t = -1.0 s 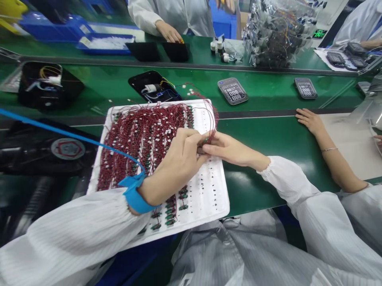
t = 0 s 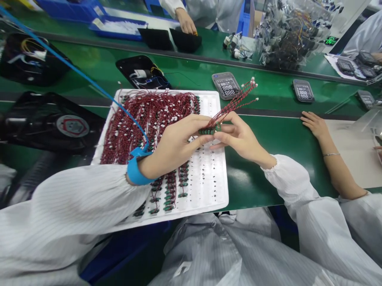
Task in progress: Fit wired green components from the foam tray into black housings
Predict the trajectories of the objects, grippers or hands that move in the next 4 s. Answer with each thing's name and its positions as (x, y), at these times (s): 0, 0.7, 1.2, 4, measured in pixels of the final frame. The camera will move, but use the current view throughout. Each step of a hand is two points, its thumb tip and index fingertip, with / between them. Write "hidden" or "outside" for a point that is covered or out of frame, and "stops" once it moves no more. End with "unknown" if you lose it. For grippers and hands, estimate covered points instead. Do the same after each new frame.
bunch of green components with red wires: (207, 131) (205, 128) (209, 134) (207, 141)
left hand: (215, 134)/(216, 128) (213, 129)/(213, 126) (220, 138)/(217, 133) (204, 138)/(213, 135)
right hand: (211, 135)/(211, 124) (207, 135)/(213, 128) (208, 140)/(221, 138) (213, 142)/(204, 137)

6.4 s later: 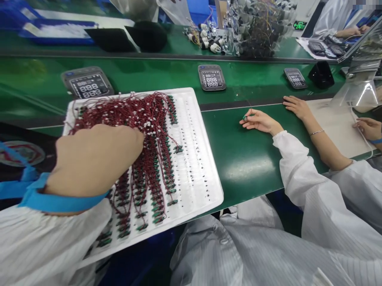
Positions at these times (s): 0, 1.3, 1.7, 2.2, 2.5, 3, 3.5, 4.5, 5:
green component with red wire: (245, 118) (223, 153) (223, 150) hidden hidden hidden hidden (266, 110) (266, 109)
black plastic housing: (322, 74) (322, 74) (322, 74) (322, 74) (322, 74) (322, 74) (322, 74) (288, 74) (279, 81)
right hand: (246, 118)/(246, 118) (226, 155)/(224, 157) (223, 161)/(221, 156) unknown

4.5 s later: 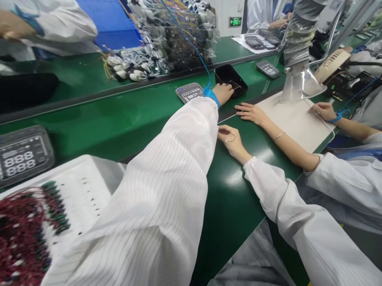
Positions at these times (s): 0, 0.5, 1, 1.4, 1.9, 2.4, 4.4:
green component with red wire: (220, 131) (220, 129) (220, 141) (222, 161) (219, 164) (218, 165) (220, 160)
black plastic housing: (232, 79) (221, 94) (192, 131) (190, 163) (192, 157) (191, 155) (194, 155)
left hand: (229, 93)/(233, 95) (219, 107)/(220, 111) (199, 150)/(202, 149) (207, 183)/(210, 184) (203, 169)/(208, 165) (202, 170)/(206, 172) (208, 170)/(210, 171)
right hand: (212, 129)/(211, 132) (212, 126)/(215, 127) (219, 140)/(220, 137) (221, 164)/(222, 161) (219, 165)/(219, 171) (220, 163)/(216, 167) (223, 160)/(221, 161)

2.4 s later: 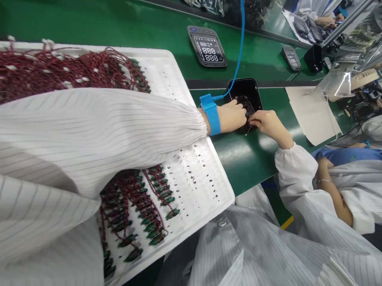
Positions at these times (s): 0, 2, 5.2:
black plastic housing: (245, 99) (246, 100) (340, 117)
left hand: (239, 119)/(237, 125) (244, 121)/(240, 125) (150, 125)/(154, 141)
right hand: (251, 121)/(246, 124) (252, 121)/(249, 122) (243, 120)/(239, 121)

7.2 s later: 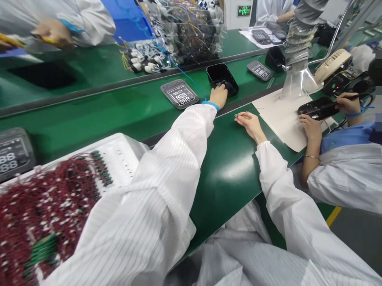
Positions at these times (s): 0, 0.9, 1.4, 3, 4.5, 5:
green component with red wire: (237, 117) (234, 135) (226, 148) (233, 137) (231, 141) (231, 142)
black plastic housing: (222, 79) (225, 135) (229, 133) (224, 131) (220, 128) (218, 130)
left hand: (229, 97)/(227, 95) (219, 147)/(223, 147) (221, 140)/(229, 136) (222, 139)/(228, 135) unknown
right hand: (237, 117)/(239, 116) (234, 137)/(234, 134) (228, 151)/(226, 152) (234, 147)/(233, 143) (233, 147)/(237, 147) (230, 144)/(237, 145)

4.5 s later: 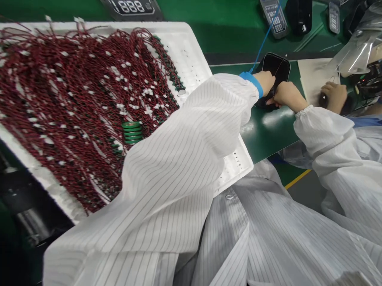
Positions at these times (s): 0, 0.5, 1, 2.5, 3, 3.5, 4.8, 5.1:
black plastic housing: (273, 78) (272, 79) (279, 84) (281, 89) (277, 88) (278, 87) (305, 76) (305, 76)
right hand: (267, 105)/(274, 104) (265, 101)/(274, 103) (270, 98)/(272, 106) (255, 99)/(256, 102) (263, 103)/(259, 103) (261, 103)/(257, 106) (273, 78)/(266, 66) (229, 51)/(222, 47)

